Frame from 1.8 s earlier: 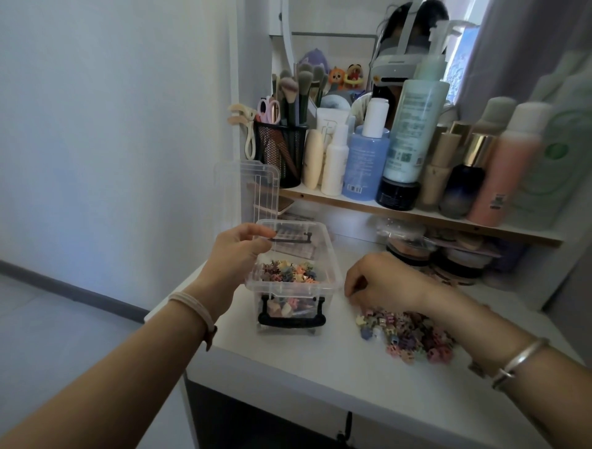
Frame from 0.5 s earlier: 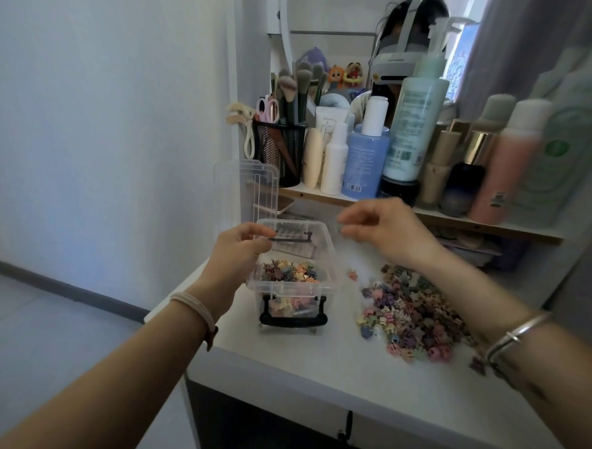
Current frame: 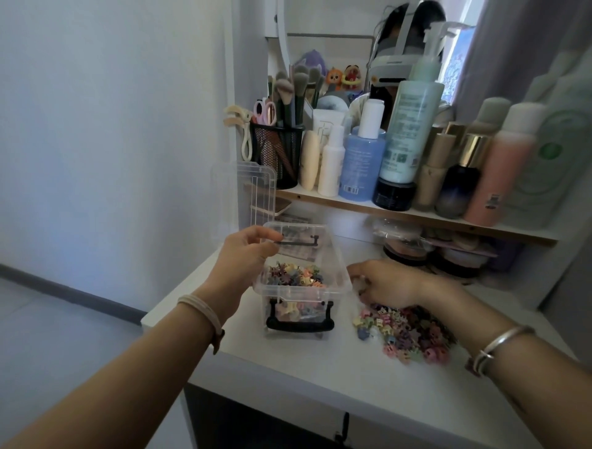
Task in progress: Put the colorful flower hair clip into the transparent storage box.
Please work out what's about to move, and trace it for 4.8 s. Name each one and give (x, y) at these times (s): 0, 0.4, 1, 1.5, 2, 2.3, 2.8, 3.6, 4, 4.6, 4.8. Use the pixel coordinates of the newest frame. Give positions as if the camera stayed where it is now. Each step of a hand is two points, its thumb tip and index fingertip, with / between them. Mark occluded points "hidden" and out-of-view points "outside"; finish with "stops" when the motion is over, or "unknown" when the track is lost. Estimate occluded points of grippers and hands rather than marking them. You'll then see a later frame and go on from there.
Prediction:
small peach flower hair clip: (350, 274) (350, 274) (352, 272) (342, 244) hidden hidden hidden hidden hidden hidden hidden
small coral flower hair clip: hidden hidden hidden hidden hidden (364, 293) (336, 230) hidden hidden hidden hidden
small mauve flower hair clip: hidden hidden hidden hidden hidden hidden hidden (360, 301) (335, 224) hidden hidden
right hand: (362, 293)/(334, 276) (348, 252)/(338, 250) (347, 282)/(336, 266) (342, 247)/(333, 243) (360, 293)/(366, 279) (366, 289)/(356, 291) (327, 222)/(325, 213) (371, 292)/(354, 295) (332, 228)/(326, 219) (354, 287)/(345, 284) (361, 301)/(336, 302)

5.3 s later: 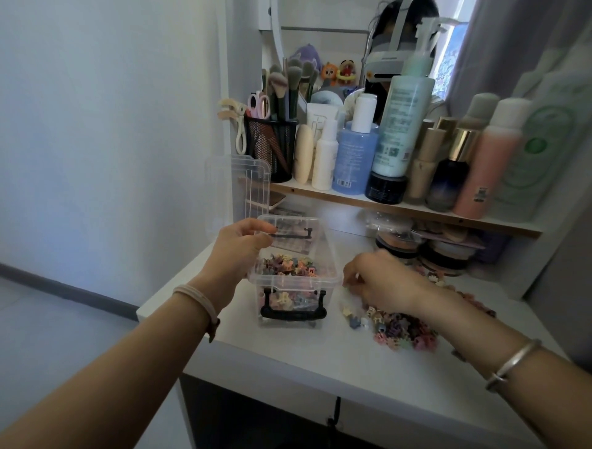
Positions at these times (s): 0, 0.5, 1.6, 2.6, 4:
right hand: (348, 277)/(334, 276) (340, 269)/(333, 261) (360, 267)/(351, 267) (348, 257)/(344, 251) (371, 296)/(358, 301)

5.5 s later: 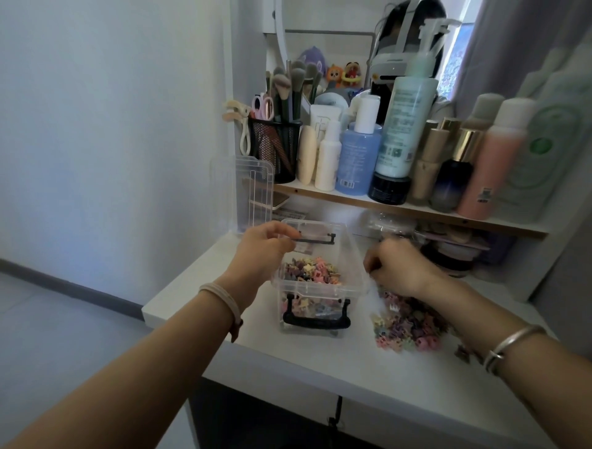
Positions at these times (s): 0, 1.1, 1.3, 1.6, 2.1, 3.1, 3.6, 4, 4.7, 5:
small cream flower hair clip: hidden hidden hidden hidden hidden hidden (369, 305) (324, 248) hidden hidden
small pale pink flower hair clip: hidden hidden hidden hidden hidden hidden hidden hidden (379, 308) (359, 229)
right hand: (373, 260)/(358, 260) (366, 234)/(358, 228) (330, 221)/(326, 210) (370, 257)/(365, 252) (378, 291)/(368, 294) (365, 311)/(351, 305) (370, 295)/(352, 295) (334, 237)/(322, 227) (389, 298)/(372, 307) (350, 236)/(343, 228)

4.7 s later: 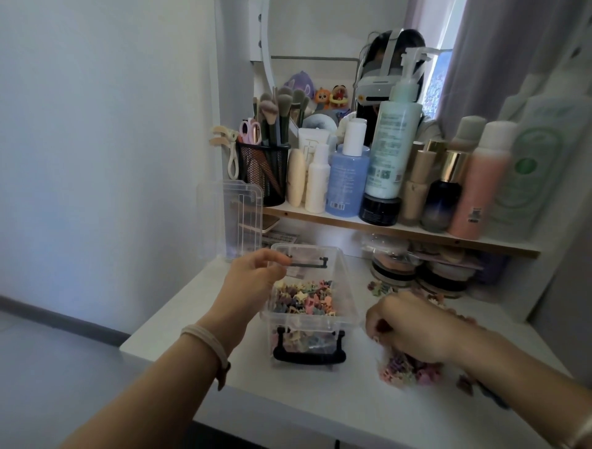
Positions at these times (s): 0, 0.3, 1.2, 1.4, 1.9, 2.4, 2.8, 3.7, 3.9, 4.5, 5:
small pale pink flower hair clip: (376, 337) (351, 255) hidden hidden hidden hidden hidden hidden hidden hidden hidden
small purple flower hair clip: hidden hidden hidden (400, 344) (394, 344) (353, 258) hidden hidden hidden hidden hidden
small pink flower hair clip: hidden (386, 395) (386, 395) (386, 395) (386, 395) (386, 395) (386, 395) (386, 395) (386, 395) (371, 339) hidden
right hand: (386, 325)/(368, 336) (341, 263)/(334, 254) (379, 333)/(368, 334) (357, 278)/(350, 276) (394, 346)/(381, 333) (348, 257)/(339, 247) (376, 368)/(366, 348) (339, 272)/(334, 260) (383, 366)/(369, 347) (368, 317)/(356, 316) (374, 328)/(361, 308)

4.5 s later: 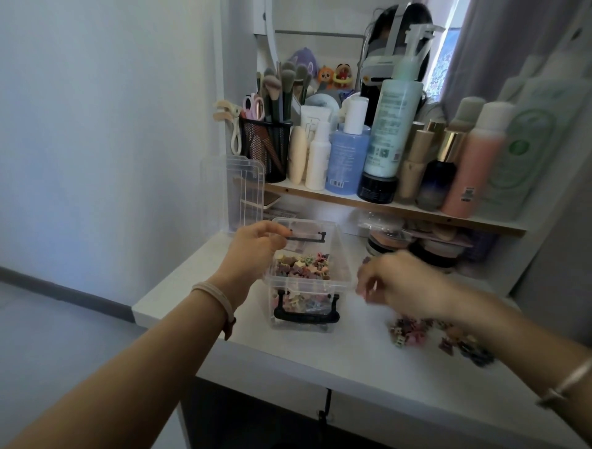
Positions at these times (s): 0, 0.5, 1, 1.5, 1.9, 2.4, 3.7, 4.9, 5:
transparent storage box with black handles: (306, 274) (306, 273) (306, 273) (307, 273) (306, 274) (307, 274) (318, 279) stops
small pale green flower hair clip: hidden (395, 332) (389, 318) (319, 245) hidden hidden hidden hidden hidden
small dusty pink flower hair clip: hidden hidden hidden (395, 316) (391, 315) (359, 246) hidden hidden hidden
small rose flower hair clip: hidden hidden hidden hidden hidden (408, 318) (344, 250) hidden hidden
small bright pink flower hair clip: hidden hidden hidden hidden hidden hidden (401, 308) (350, 229) (321, 242)
right hand: (361, 285)/(350, 284) (366, 294)/(355, 277) (384, 328)/(373, 329) (317, 245)/(313, 230) (392, 332)/(379, 314) (355, 253)/(353, 249) (335, 232)/(331, 226) (347, 231)/(340, 225) (336, 231)/(329, 215)

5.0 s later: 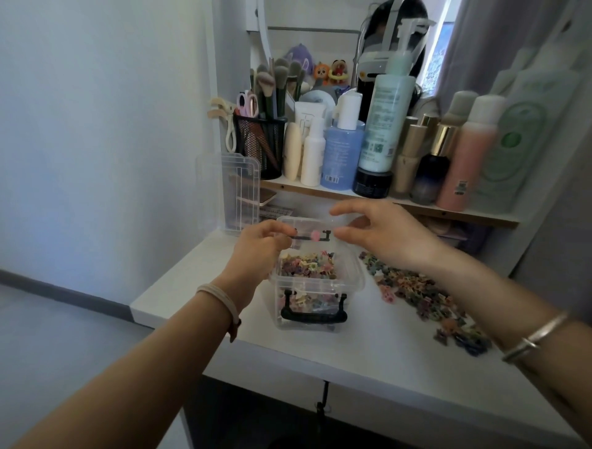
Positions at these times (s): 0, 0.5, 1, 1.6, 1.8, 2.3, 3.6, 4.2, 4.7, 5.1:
small salmon flower hair clip: (388, 294) (376, 293) (328, 217) hidden hidden hidden hidden hidden hidden hidden
right hand: (330, 226)/(323, 210) (384, 288)/(381, 294) (330, 216)/(324, 208) (365, 278)/(361, 279) (364, 275)/(357, 277) (340, 217)/(330, 217) (350, 221)/(336, 220) (357, 272)/(352, 282) (360, 251)/(353, 246) (373, 279)/(359, 281)

